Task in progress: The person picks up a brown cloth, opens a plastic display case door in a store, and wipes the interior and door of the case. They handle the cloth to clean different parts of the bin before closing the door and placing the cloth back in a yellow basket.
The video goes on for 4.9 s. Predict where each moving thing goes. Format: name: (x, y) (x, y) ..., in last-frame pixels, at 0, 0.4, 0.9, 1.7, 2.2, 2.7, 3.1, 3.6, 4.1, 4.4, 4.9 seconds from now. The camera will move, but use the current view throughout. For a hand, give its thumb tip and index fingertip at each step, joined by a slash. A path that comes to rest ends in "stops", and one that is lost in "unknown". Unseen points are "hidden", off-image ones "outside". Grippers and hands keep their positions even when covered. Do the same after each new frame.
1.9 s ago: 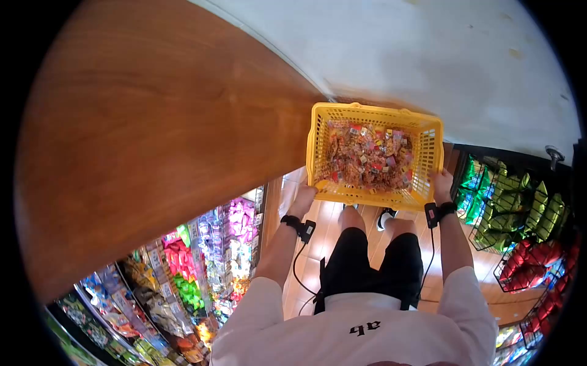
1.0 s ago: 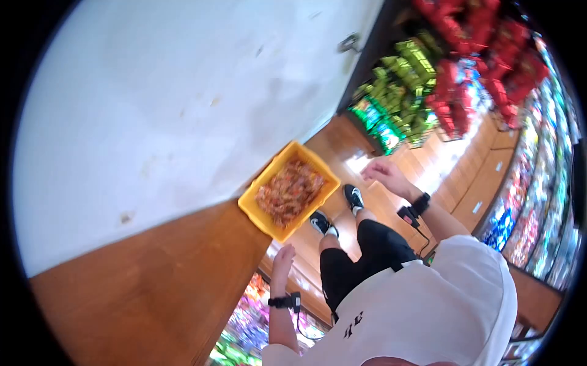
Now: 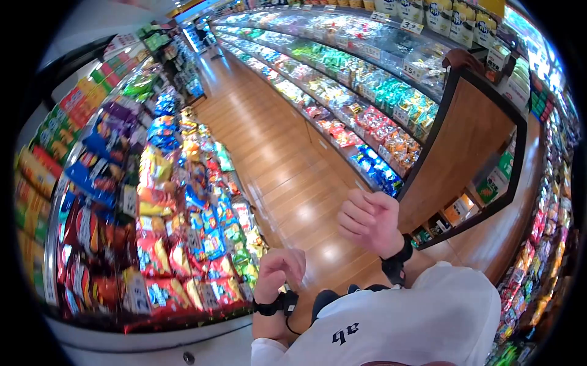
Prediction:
clear plastic display bin: (393, 48) (393, 48) (393, 48) (387, 45) (387, 46) (382, 47) (377, 49) (372, 52) (367, 53) (372, 46) (374, 50)
left hand: (285, 274)/(296, 275) (254, 163)/(265, 174) (344, 83)/(344, 87) (363, 65)/(364, 68) (359, 57)/(364, 64) (359, 51)/(363, 65) (354, 49)/(357, 55) (348, 55)/(351, 49) (347, 62)/(351, 54) (361, 61)/(360, 54) (360, 65)/(358, 59)
right hand: (367, 193)/(374, 212) (345, 117)/(344, 127) (396, 89)/(398, 89) (379, 56)/(385, 51) (383, 53)/(385, 51) (373, 58)/(375, 56) (365, 58)/(368, 56) (358, 71)/(359, 67) (356, 63)/(359, 59) (366, 54)/(370, 46) (462, 69)/(474, 64)

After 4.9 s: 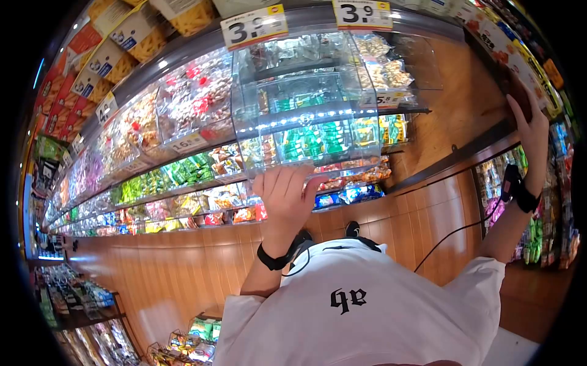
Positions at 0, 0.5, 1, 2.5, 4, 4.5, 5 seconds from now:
clear plastic display bin: (305, 114) (296, 123) (296, 124) (302, 123) (363, 101) (351, 116) (325, 128)
brown cloth: (518, 91) (401, 125) (389, 145) (377, 161) (381, 130) (374, 127) (382, 130)
left hand: (323, 177)/(311, 171) (338, 178)/(315, 171) (371, 181)/(342, 170) (360, 176)/(349, 173) (367, 191)/(347, 190) (361, 190)/(347, 189) (362, 201)/(349, 194)
right hand: (514, 98)/(519, 81) (402, 131)/(407, 111) (402, 129)/(385, 125) (382, 135)/(373, 126) (389, 143)/(380, 120) (385, 135)/(378, 117) (384, 136)/(374, 122)

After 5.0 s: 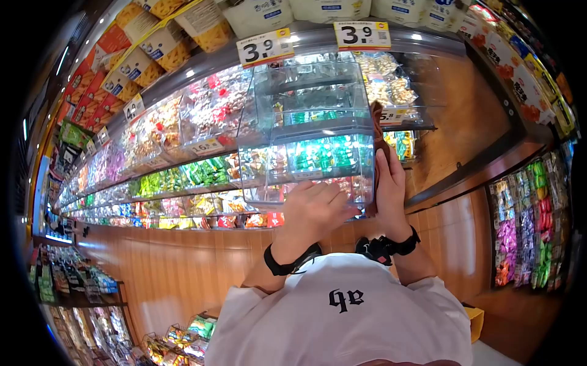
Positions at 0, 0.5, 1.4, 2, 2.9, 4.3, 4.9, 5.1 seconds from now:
clear plastic display bin: (308, 142) (309, 155) (309, 158) (310, 162) (296, 156) (300, 134) (287, 135) (286, 135)
brown cloth: (379, 146) (374, 172) (375, 173) (373, 185) (376, 144) (289, 149) (330, 140) (302, 152)
left hand: (353, 211)/(339, 203) (348, 226)/(333, 221) (333, 227)/(328, 229) (334, 226)/(328, 230) (255, 183)/(248, 181) (244, 154)/(254, 155) (257, 146)/(258, 155) (266, 158)/(259, 166)
right hand: (378, 151)/(371, 138) (377, 154)/(369, 145) (377, 148)/(376, 136) (383, 163)/(371, 153) (371, 149)/(385, 128) (284, 164)/(285, 149) (331, 145)/(333, 133) (307, 147)/(307, 137)

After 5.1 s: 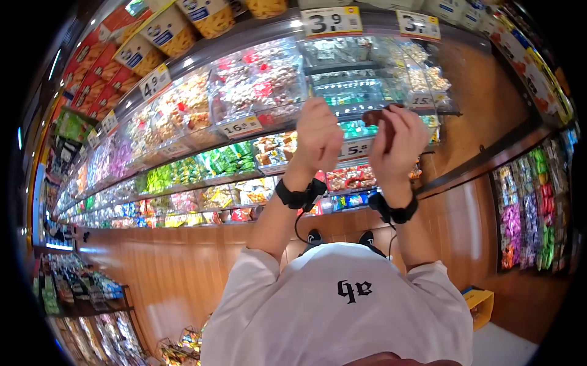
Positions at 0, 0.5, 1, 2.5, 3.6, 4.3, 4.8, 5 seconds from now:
clear plastic display bin: (365, 108) (366, 119) (362, 126) (384, 110) (373, 107) (375, 112) (379, 113) (381, 107)
brown cloth: (381, 126) (406, 148) (383, 172) (394, 172) (371, 160) (385, 155) (363, 164) (397, 159)
left hand: (344, 131)/(331, 140) (350, 151)/(340, 160) (348, 161)/(341, 166) (351, 150)/(345, 162) (345, 148)/(339, 160) (346, 146)/(339, 159) (351, 152)/(346, 161) (351, 149)/(344, 161)
right hand: (383, 122)/(388, 111) (401, 124)/(408, 126) (358, 143)/(366, 151) (368, 153)/(372, 153) (371, 137)/(383, 148) (376, 136)/(391, 148) (353, 154)/(360, 154) (384, 136)/(395, 145)

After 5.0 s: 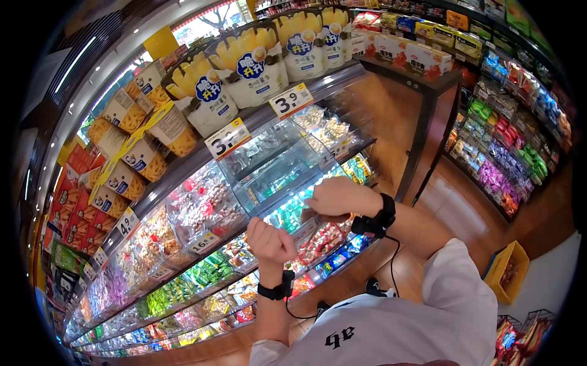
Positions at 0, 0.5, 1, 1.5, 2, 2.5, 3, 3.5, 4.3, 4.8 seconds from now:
clear plastic display bin: (286, 188) (288, 186) (291, 185) (292, 184) (296, 182) (297, 183) (296, 188) (286, 183) (290, 190) (289, 196)
brown cloth: (326, 216) (308, 235) (315, 212) (318, 215) (300, 231) (301, 206) (303, 201) (313, 217) (318, 218) (315, 222)
left hand: (279, 229)/(278, 240) (273, 227)/(276, 239) (272, 223)/(274, 235) (270, 223)/(272, 235) (267, 222)/(269, 235) (271, 226)/(271, 238) (279, 238)/(281, 246) (258, 229)/(242, 220) (286, 240)/(254, 229) (275, 246)/(254, 229)
right hand: (305, 205)/(321, 205) (282, 226)/(300, 227) (292, 195)/(310, 198) (305, 204)/(317, 205) (284, 220)/(293, 220) (292, 180)/(305, 187) (305, 227)/(321, 218) (333, 233)/(331, 234) (339, 237)/(337, 236) (335, 238)/(331, 235)

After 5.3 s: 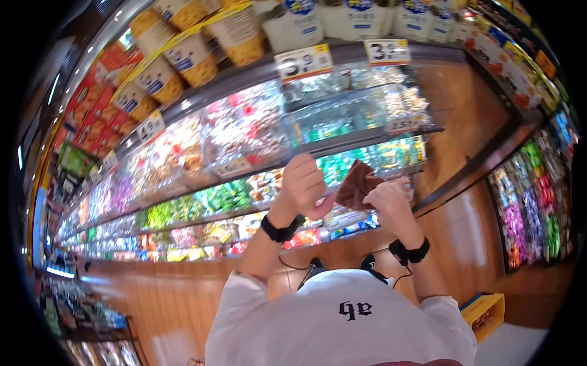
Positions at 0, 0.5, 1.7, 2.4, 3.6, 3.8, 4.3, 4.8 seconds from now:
clear plastic display bin: (353, 151) (353, 163) (354, 163) (351, 170) (350, 170) (349, 166) (349, 162) (347, 160)
brown cloth: (358, 186) (354, 190) (331, 146) (334, 135) (318, 137) (328, 166) (337, 135) (335, 136)
left hand: (328, 195)/(314, 191) (326, 201)/(316, 193) (329, 203)/(321, 202) (329, 205)/(322, 204) (325, 205)/(320, 200) (325, 201)/(319, 197) (325, 195)/(318, 186) (322, 199)/(298, 155)
right hand: (373, 206)/(369, 202) (363, 205)/(363, 187) (342, 162)/(338, 143) (341, 151)/(332, 134) (332, 147)/(318, 139) (340, 177)/(325, 172) (353, 146)/(336, 132) (353, 151)/(333, 136)

